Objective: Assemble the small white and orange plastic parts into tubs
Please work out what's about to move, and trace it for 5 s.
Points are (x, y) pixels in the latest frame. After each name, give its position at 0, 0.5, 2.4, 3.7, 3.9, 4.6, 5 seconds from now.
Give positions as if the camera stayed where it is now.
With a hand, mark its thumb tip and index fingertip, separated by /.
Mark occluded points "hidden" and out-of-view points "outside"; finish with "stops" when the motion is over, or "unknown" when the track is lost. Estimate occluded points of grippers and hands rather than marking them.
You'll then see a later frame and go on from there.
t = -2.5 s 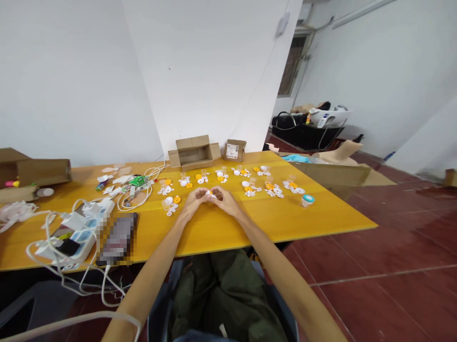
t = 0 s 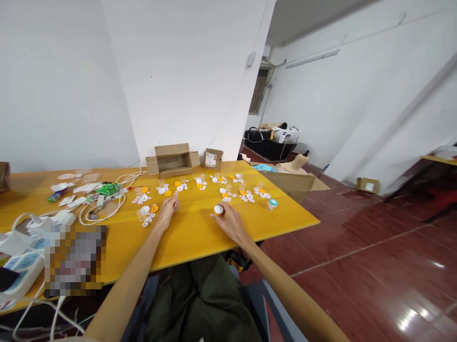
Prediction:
small clear tub with white lid: (218, 211) (246, 210) (263, 207) stops
round white plastic cap: (145, 210) (145, 210) hidden hidden hidden hidden (179, 205)
bunch of small white plastic gears: (148, 219) (148, 219) hidden (167, 211) (176, 211) stops
left hand: (179, 190)/(172, 208) (187, 196)/(176, 211) (165, 193)/(166, 208) (161, 201)/(160, 206) (172, 206)/(170, 209) (175, 206)/(174, 207) (176, 209)/(175, 203)
right hand: (213, 215)/(214, 209) (240, 212)/(241, 207) (144, 222)/(142, 211) (160, 221)/(161, 213) (170, 219)/(171, 212) (169, 217)/(172, 209) (170, 219)/(173, 205)

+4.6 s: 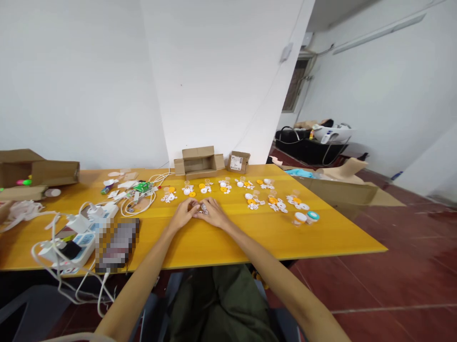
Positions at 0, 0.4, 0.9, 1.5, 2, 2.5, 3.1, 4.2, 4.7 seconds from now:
bunch of small white plastic gears: (202, 209) (203, 211) (209, 214) stops
left hand: (200, 206)/(199, 206) (201, 209)/(200, 203) (198, 211)/(200, 203) (197, 209)/(200, 202) (198, 209)/(201, 205) (196, 210)/(200, 208) (196, 207)/(194, 200) (196, 208)/(199, 202) (199, 214)/(208, 212)
right hand: (193, 216)/(197, 208) (194, 218)/(198, 205) (208, 202)/(203, 204) (205, 206)/(201, 209) (206, 207)/(202, 207) (209, 203)/(205, 202) (203, 204)/(200, 204) (207, 207)/(205, 211) (216, 210)/(210, 211)

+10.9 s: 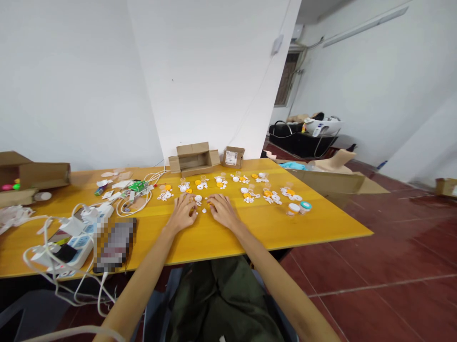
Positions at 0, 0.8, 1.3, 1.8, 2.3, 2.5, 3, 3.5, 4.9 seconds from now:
round orange plastic disc: (209, 205) (208, 206) (208, 207) (205, 207) (204, 207) (204, 207) (205, 207) (204, 208) (202, 211)
left hand: (193, 212)/(196, 212) (197, 214)/(207, 206) (195, 213)/(207, 210) (198, 212)/(203, 211) (195, 213)/(202, 209) (195, 215)/(202, 209) (198, 216)/(205, 212) (197, 216)/(204, 213) (193, 215)/(201, 206)
right hand: (211, 207)/(204, 206) (216, 205)/(210, 205) (216, 202)/(211, 204) (216, 202)/(212, 204) (208, 204)/(203, 200) (209, 205)/(203, 201) (209, 205)/(204, 201) (212, 207)/(206, 209) (200, 215)/(200, 212)

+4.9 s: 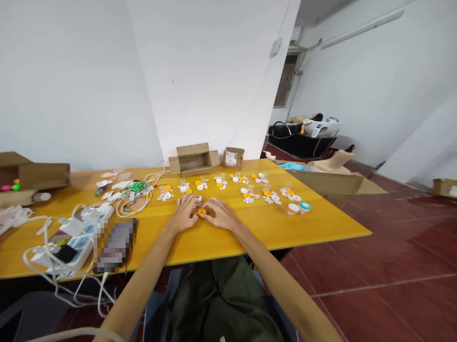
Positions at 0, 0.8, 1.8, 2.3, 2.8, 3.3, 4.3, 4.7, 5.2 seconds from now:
left hand: (193, 215)/(201, 206) (194, 216)/(202, 210) (194, 216)/(202, 210) (190, 214)/(199, 211) (194, 215)/(198, 213) (195, 214)/(198, 214) (202, 213)/(204, 211) stops
right hand: (200, 216)/(200, 212) (201, 215)/(202, 213) (201, 215)/(202, 213) (205, 208)/(204, 207) (209, 207)/(208, 209) (208, 206)/(208, 209) (205, 210)/(203, 213) stops

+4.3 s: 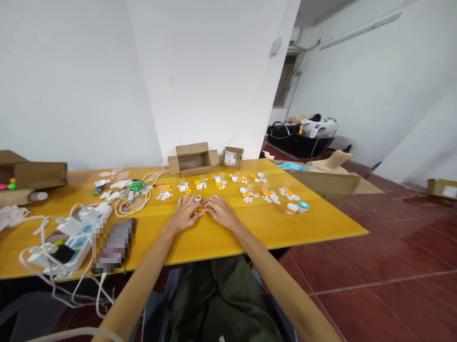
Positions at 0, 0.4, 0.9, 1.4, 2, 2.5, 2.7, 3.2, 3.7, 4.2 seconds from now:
right hand: (204, 209)/(202, 212) (204, 209)/(202, 213) (205, 209)/(201, 214) (204, 210)/(201, 213) (205, 210)/(203, 213) (206, 210)/(203, 213) (205, 209)/(203, 212) (210, 204)/(206, 206) (213, 203)/(209, 204) (207, 206)/(203, 206)

